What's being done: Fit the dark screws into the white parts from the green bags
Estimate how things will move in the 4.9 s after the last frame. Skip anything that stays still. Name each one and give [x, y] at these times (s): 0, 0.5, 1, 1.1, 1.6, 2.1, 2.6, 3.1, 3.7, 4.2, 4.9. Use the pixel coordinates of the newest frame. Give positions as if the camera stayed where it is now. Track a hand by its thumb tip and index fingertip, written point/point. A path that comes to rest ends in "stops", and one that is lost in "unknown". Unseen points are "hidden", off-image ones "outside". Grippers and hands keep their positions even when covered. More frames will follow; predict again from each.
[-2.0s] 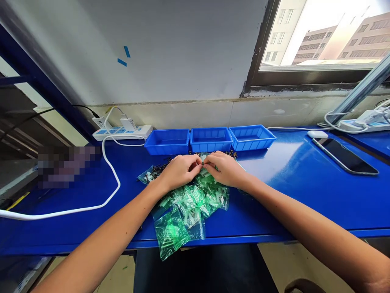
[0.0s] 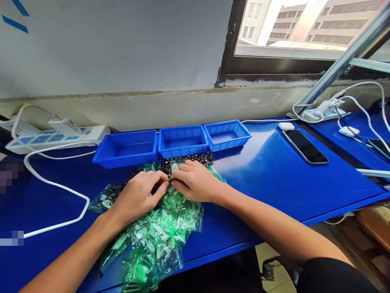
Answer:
left hand: [167, 180]/[164, 186] [167, 178]/[165, 184] [164, 179]/[164, 186] [165, 178]/[165, 185] [166, 177]/[167, 184] [169, 178]/[168, 179] [176, 175]/[174, 175] [176, 176]/[173, 175] [174, 178]/[173, 177] stops
right hand: [170, 182]/[172, 181] [175, 179]/[177, 178] [188, 177]/[183, 176] [188, 176]/[183, 175] [189, 177]/[183, 175] [178, 178]/[177, 173] [183, 172]/[176, 163] [183, 176]/[176, 168] [181, 176]/[175, 170] stops

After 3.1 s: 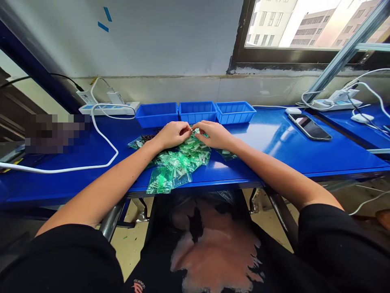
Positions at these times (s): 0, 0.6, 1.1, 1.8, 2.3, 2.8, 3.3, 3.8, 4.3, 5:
left hand: [191, 134]/[188, 137] [189, 135]/[188, 138] [189, 134]/[188, 138] [189, 135]/[188, 138] [189, 135]/[188, 138] [188, 134]/[188, 138] [190, 134]/[190, 138] [189, 131]/[188, 139] [159, 116]/[155, 121] [160, 130]/[159, 132]
right hand: [196, 136]/[191, 131] [194, 136]/[190, 133] [195, 137]/[190, 134] [195, 138]/[191, 135] [194, 139]/[191, 136] [195, 136]/[191, 134] [195, 132]/[193, 132] [195, 131]/[191, 130] [216, 109]/[214, 111] [219, 111]/[218, 111]

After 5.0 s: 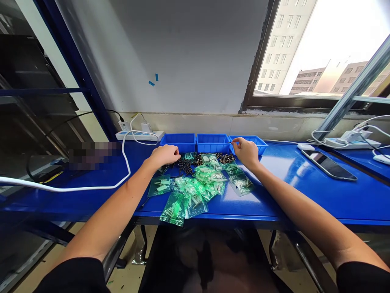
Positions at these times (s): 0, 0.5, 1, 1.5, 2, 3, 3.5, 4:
green bag of white parts: [175, 209] [175, 209] [175, 214] [191, 192] [187, 190] stops
long dark screw: [145, 202] [143, 203] [142, 204] [161, 175] hidden hidden hidden hidden
left hand: [178, 156]/[177, 158] [179, 154]/[179, 154] [179, 154]/[179, 153] [180, 153]/[178, 155] [200, 157]/[202, 155] [195, 153]/[202, 141] [205, 158]/[204, 157] [201, 158]/[200, 164]
right hand: [233, 143]/[231, 143] [176, 180]/[175, 178] [148, 204]/[144, 203] [170, 180]/[161, 182] [211, 154]/[205, 149] [210, 154]/[203, 151] [206, 157]/[202, 153] [204, 158]/[202, 158]

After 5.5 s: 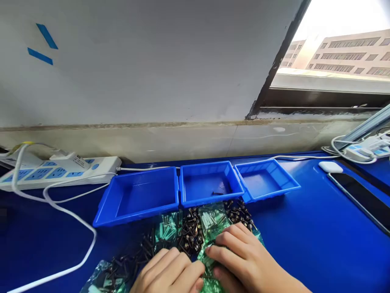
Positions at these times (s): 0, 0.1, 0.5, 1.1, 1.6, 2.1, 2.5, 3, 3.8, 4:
small dark screw: hidden hidden hidden hidden hidden [199, 269] [197, 268] [196, 261] [201, 263] [210, 245]
right hand: [214, 264]/[207, 257] [213, 267]/[205, 259] [213, 267]/[205, 257] [206, 254]/[201, 242] [212, 265]/[203, 249] [204, 278]/[197, 262] [204, 277]/[197, 263] [202, 276]/[195, 256] [207, 267]/[202, 256] [216, 250]/[213, 246]

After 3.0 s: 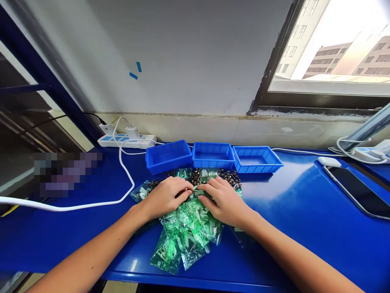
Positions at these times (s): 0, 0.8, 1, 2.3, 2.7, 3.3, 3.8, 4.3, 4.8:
small dark screw: [197, 192] [199, 186] [205, 178] stops
left hand: [190, 191]/[193, 194] [197, 189]/[196, 197] [203, 180]/[203, 184] [203, 182]/[204, 183] [202, 179]/[201, 183] [205, 184]/[206, 181] [204, 180]/[202, 184] [204, 183]/[203, 180] [203, 180]/[202, 181]
right hand: [199, 198]/[197, 191] [202, 188]/[200, 186] [208, 180]/[208, 183] [210, 178]/[208, 180] [209, 182]/[206, 179] [211, 177]/[209, 178] stops

